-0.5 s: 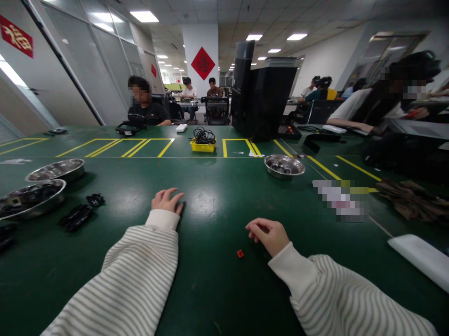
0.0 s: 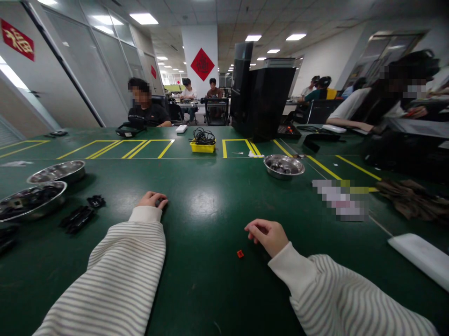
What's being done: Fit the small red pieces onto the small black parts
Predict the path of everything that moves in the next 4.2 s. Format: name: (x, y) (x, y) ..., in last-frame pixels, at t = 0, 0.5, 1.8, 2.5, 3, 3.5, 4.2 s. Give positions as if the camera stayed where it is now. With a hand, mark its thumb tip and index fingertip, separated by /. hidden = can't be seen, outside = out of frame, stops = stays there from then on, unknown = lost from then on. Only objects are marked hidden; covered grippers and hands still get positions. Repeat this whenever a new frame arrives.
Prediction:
small red plastic piece: (240, 253) (240, 253) (242, 245) (240, 247) (239, 247) stops
left hand: (167, 200)/(167, 199) (238, 268)/(229, 250) (228, 250)/(231, 244) (233, 250)/(234, 245) (232, 251)/(233, 246) (232, 250)/(233, 245) (231, 248)/(231, 241)
right hand: (248, 226)/(245, 233) (246, 228)/(243, 235) (245, 247)/(233, 235) (241, 248)/(242, 244) (240, 248)/(239, 246) stops

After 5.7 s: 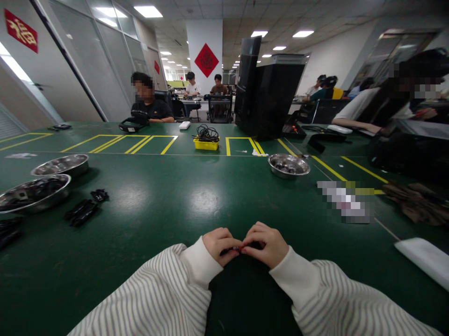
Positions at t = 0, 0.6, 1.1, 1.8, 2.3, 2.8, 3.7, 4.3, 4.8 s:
small red plastic piece: (241, 248) hidden hidden (142, 191) (142, 191) hidden hidden (247, 248) (248, 246)
left hand: (237, 251)/(244, 246) (155, 191)/(152, 187) (141, 193)/(139, 186) (234, 248)/(241, 240) (180, 197)/(177, 188) unknown
right hand: (240, 249)/(242, 248) (243, 243)/(244, 247) (244, 243)/(244, 247) (253, 232)/(246, 233) (252, 234)/(245, 236) (250, 235)/(244, 237) (254, 231)/(247, 233) (251, 242)/(246, 238) (249, 252)/(246, 249)

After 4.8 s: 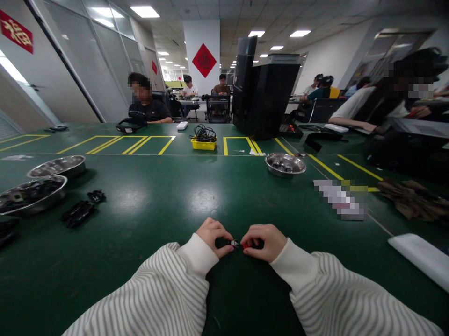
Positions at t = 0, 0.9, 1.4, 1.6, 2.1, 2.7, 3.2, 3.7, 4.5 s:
left hand: (232, 247)/(232, 241) (234, 241)/(234, 238) (235, 242)/(235, 238) (235, 242)/(235, 237) (236, 243)/(235, 238) (238, 244)/(235, 239) (238, 244)/(237, 240) (238, 244)/(237, 240) (236, 242)/(237, 234)

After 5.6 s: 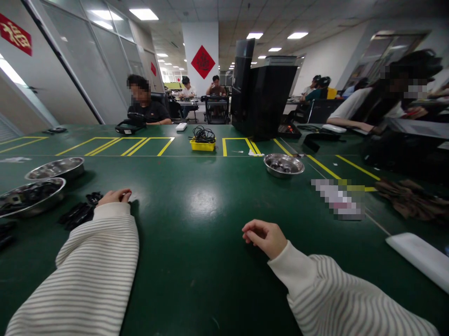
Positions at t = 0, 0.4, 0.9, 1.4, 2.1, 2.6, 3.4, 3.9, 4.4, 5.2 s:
small red plastic piece: hidden hidden hidden hidden hidden (232, 249) (237, 246) (240, 244) (241, 242) (237, 247)
small black part with metal plate: (147, 206) (125, 197) (150, 198) (153, 200) (153, 200) (176, 215) (221, 246) (224, 248) (225, 247) (229, 247)
left hand: (129, 193)/(125, 190) (126, 193)/(120, 185) (156, 198)/(154, 193) (133, 199)/(137, 198) (238, 255)/(243, 250) (163, 200)/(156, 187) (230, 251)/(226, 243) (215, 255)/(231, 244) (224, 249)/(227, 244) (230, 251)/(232, 244)
right hand: (246, 233)/(243, 234) (246, 234)/(242, 235) (245, 235)/(241, 236) (245, 236)/(241, 237) (246, 236)/(241, 237) (246, 237)/(241, 238) (237, 254)/(233, 255) (242, 248)/(236, 243) (244, 244)/(240, 243) (241, 252)/(236, 248)

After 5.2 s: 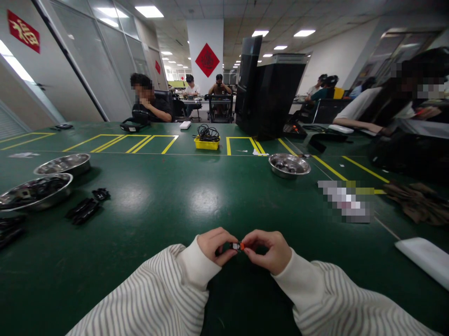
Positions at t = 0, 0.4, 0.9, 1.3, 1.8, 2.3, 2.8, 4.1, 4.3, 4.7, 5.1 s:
small red plastic piece: (242, 246) (241, 247) (241, 247) (242, 248) (239, 248) hidden hidden (144, 190) (144, 190) hidden hidden
small black part with metal plate: (234, 246) (235, 247) (234, 248) (236, 249) (233, 248) (236, 251) (165, 196) (133, 193) (129, 195) stops
left hand: (235, 250)/(237, 243) (237, 250)/(238, 245) (237, 249)/(238, 245) (237, 250)/(242, 243) (233, 250)/(240, 243) (236, 253)/(243, 248) (170, 196)/(170, 193) (135, 191)/(131, 190) (133, 192)/(128, 191) (145, 190)/(145, 186) (169, 197)/(169, 198)

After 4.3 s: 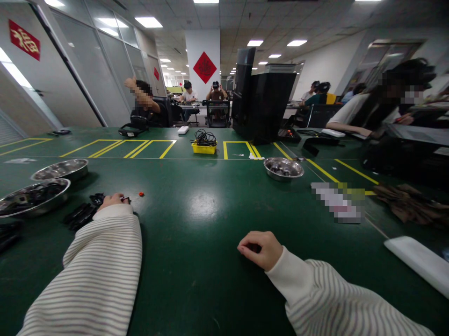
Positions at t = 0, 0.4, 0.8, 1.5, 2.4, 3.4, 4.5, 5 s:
small red plastic piece: (141, 194) hidden hidden hidden (241, 249) (242, 242) (244, 234) (243, 235)
small black part with metal plate: (126, 200) (125, 200) (124, 201) (124, 201) (138, 202) (223, 232) (224, 233) (227, 236)
left hand: (130, 196)/(126, 196) (143, 194)/(143, 190) (166, 201)/(166, 202) (247, 260)/(246, 254) (137, 202)/(136, 196) (217, 237)/(226, 224) (223, 238)/(228, 232) (228, 241)/(230, 236)
right hand: (240, 248)/(239, 252) (239, 247)/(239, 252) (239, 248)/(239, 252) (246, 235)/(244, 240) (240, 253)/(236, 249) (243, 244)/(237, 242) (244, 235)/(240, 233) (243, 235)/(240, 233)

